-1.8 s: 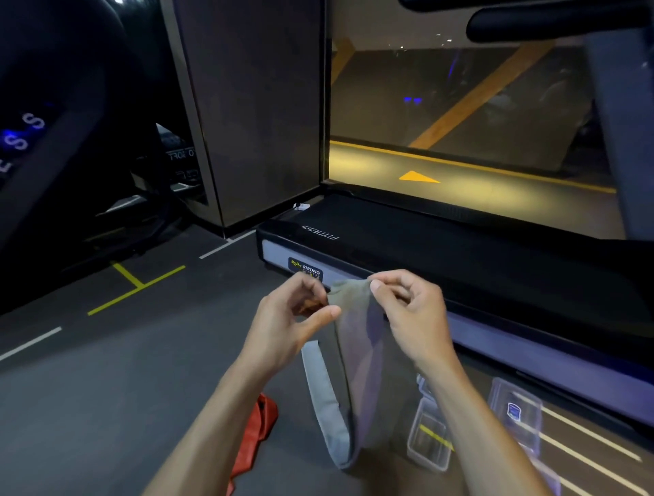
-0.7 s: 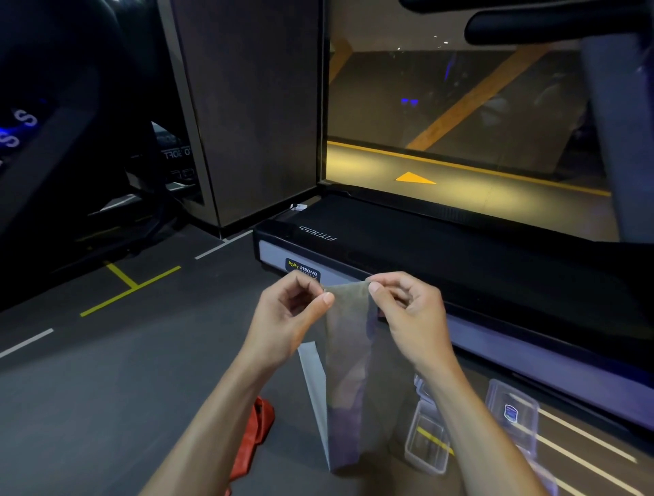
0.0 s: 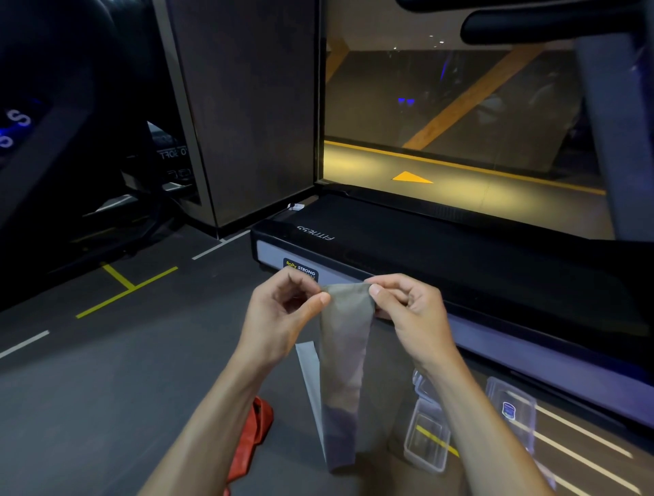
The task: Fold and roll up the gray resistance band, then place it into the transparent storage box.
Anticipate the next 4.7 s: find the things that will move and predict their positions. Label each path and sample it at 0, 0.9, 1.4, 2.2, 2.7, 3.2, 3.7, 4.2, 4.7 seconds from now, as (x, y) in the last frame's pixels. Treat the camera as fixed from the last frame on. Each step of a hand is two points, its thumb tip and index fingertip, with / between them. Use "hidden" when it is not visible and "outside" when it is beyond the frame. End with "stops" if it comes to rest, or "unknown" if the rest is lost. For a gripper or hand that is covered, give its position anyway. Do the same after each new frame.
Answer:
gray resistance band: (341, 374) (346, 373) (339, 375) (338, 379) (334, 382) (336, 388) (331, 387) (342, 389) (340, 390)
left hand: (327, 297)/(318, 296) (325, 297)/(325, 291) (327, 300)/(325, 279) (322, 299)/(328, 287) (318, 298)/(327, 295) (323, 307)/(329, 307) (323, 307)/(335, 303) (330, 314)/(336, 307) (334, 309)/(340, 313)
right hand: (373, 289)/(365, 286) (370, 288)/(363, 284) (372, 292)/(364, 288) (369, 297)/(365, 288) (370, 301)/(362, 298) (370, 306)/(363, 309) (365, 310)/(356, 323) (367, 317)/(369, 317) (371, 321)/(371, 324)

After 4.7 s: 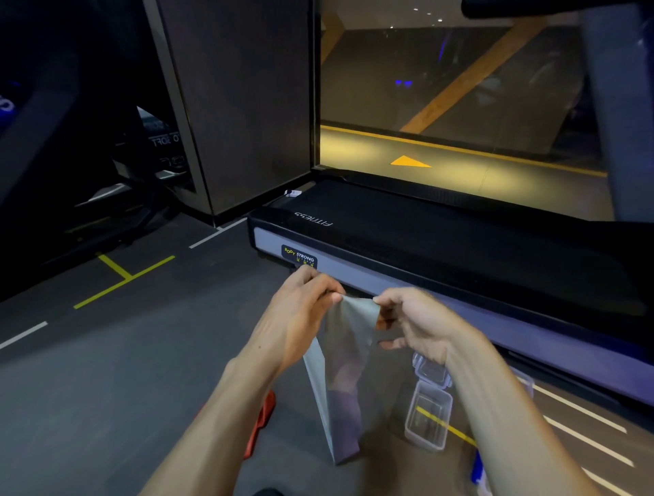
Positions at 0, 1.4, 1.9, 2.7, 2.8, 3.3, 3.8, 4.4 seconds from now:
right hand: (373, 304)/(373, 307) (359, 295)/(346, 294) (368, 306)/(356, 299) (357, 312)/(352, 294) (358, 307)/(352, 291) (357, 302)/(351, 292) (359, 304)/(355, 288) (362, 308)/(351, 291)

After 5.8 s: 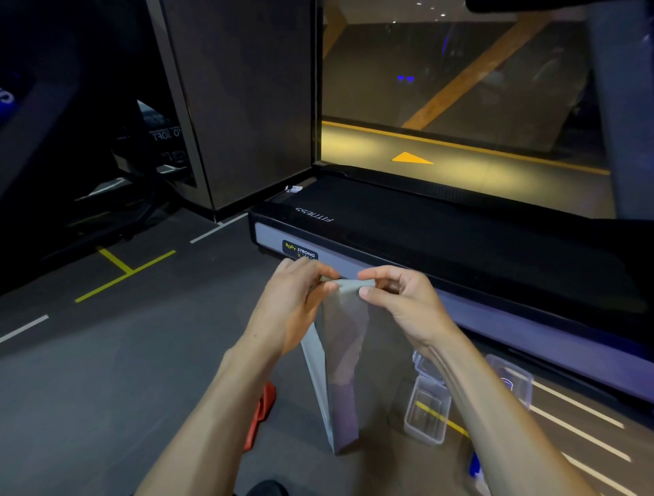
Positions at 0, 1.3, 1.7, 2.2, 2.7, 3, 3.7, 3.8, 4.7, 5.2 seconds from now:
gray resistance band: (341, 362) (354, 363) (349, 363) (340, 363) (344, 367) (347, 368) stops
left hand: (331, 280)/(335, 277) (335, 291)/(340, 287) (338, 287)/(345, 290) (339, 285)/(350, 278) (341, 288)/(352, 279) (343, 288)/(354, 278) (343, 299)/(349, 286) (344, 297)/(350, 288) (347, 298)/(353, 287) (349, 296)/(355, 297)
right hand: (359, 294)/(358, 277) (370, 295)/(370, 285) (371, 294)/(360, 288) (372, 304)/(357, 305) (359, 299)/(362, 312) (357, 301)/(355, 311) (359, 299)/(357, 306) (362, 300)/(359, 308) (361, 299)/(370, 315) (363, 299)/(365, 307)

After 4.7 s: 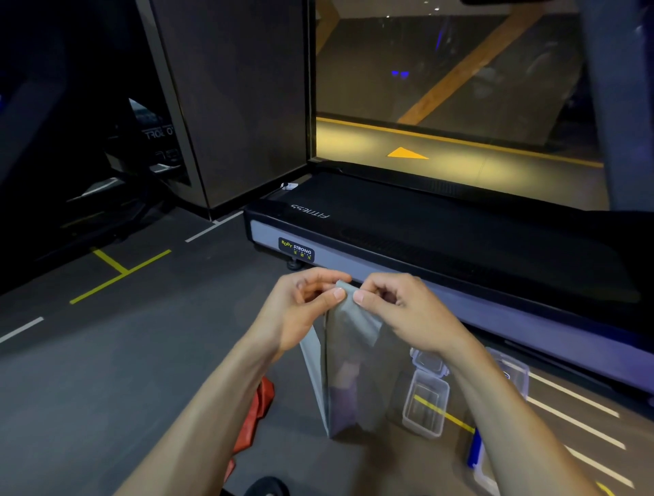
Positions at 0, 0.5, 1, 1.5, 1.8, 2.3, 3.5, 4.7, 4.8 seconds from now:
gray resistance band: (349, 361) (347, 362) (365, 365) (368, 346) (371, 345) (368, 360) (366, 356) (364, 356) (370, 355)
left hand: (341, 293)/(348, 281) (343, 290)/(350, 292) (361, 307)/(371, 294) (363, 286)/(370, 299) (373, 282)/(375, 302) (372, 299)/(382, 295) (375, 293)/(378, 298) (376, 295)/(384, 293) (381, 293)/(384, 287)
right hand: (355, 294)/(365, 309) (357, 293)/(360, 301) (377, 284)/(382, 299) (380, 264)/(388, 277) (391, 272)/(395, 286) (390, 288)/(386, 298) (391, 288)/(390, 298) (385, 298)/(380, 303) (390, 293)/(383, 299)

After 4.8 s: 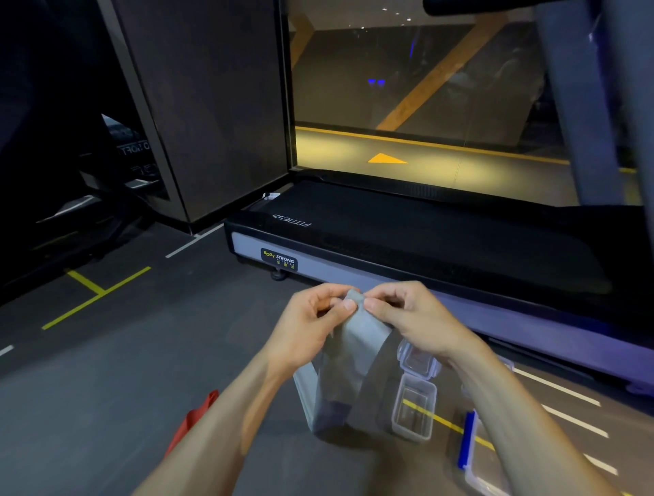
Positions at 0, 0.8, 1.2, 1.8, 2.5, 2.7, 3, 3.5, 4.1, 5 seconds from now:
gray resistance band: (344, 364) (354, 348) (355, 358) (341, 368) (339, 370) (339, 371) (339, 373) (340, 374) (333, 375) (355, 374)
left hand: (353, 301)/(357, 294) (355, 301)/(363, 316) (357, 305)/(367, 313) (353, 306)/(359, 313) (356, 307)/(361, 296) (357, 308)/(366, 295) (359, 308)/(358, 306) (357, 308)/(359, 301) (355, 309)/(361, 309) (363, 320)/(372, 333)
right hand: (363, 300)/(356, 306) (374, 280)/(370, 284) (385, 283)/(380, 297) (376, 297)/(366, 306) (372, 301)/(358, 306) (373, 302)/(363, 312) (367, 308)/(364, 316) (369, 306)/(367, 313) (354, 321)/(358, 320) (379, 307)/(376, 302)

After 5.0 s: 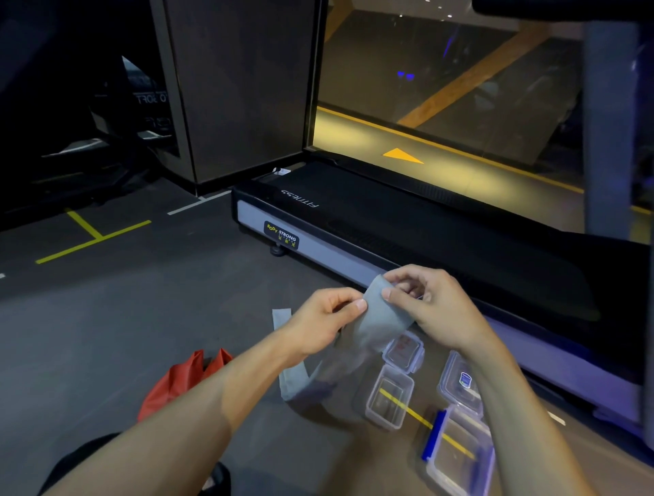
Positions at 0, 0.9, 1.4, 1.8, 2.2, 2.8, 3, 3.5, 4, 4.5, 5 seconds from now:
left hand: (364, 301)/(372, 314) (361, 302)/(358, 320) (368, 305)/(373, 318) (362, 299)/(370, 311) (360, 297)/(363, 310) (361, 300)/(368, 310) (361, 297)/(369, 309) (356, 289)/(362, 298) (356, 293)/(357, 304) (354, 290)/(360, 303) (355, 290)/(363, 303)
right hand: (382, 291)/(381, 285) (362, 300)/(370, 317) (372, 293)/(374, 305) (375, 289)/(375, 290) (373, 289)/(363, 303) (369, 291)/(366, 288) (371, 289)/(371, 280) (369, 278)/(366, 278) (354, 294)/(363, 291) (362, 294)/(369, 293) (361, 292)/(368, 292)

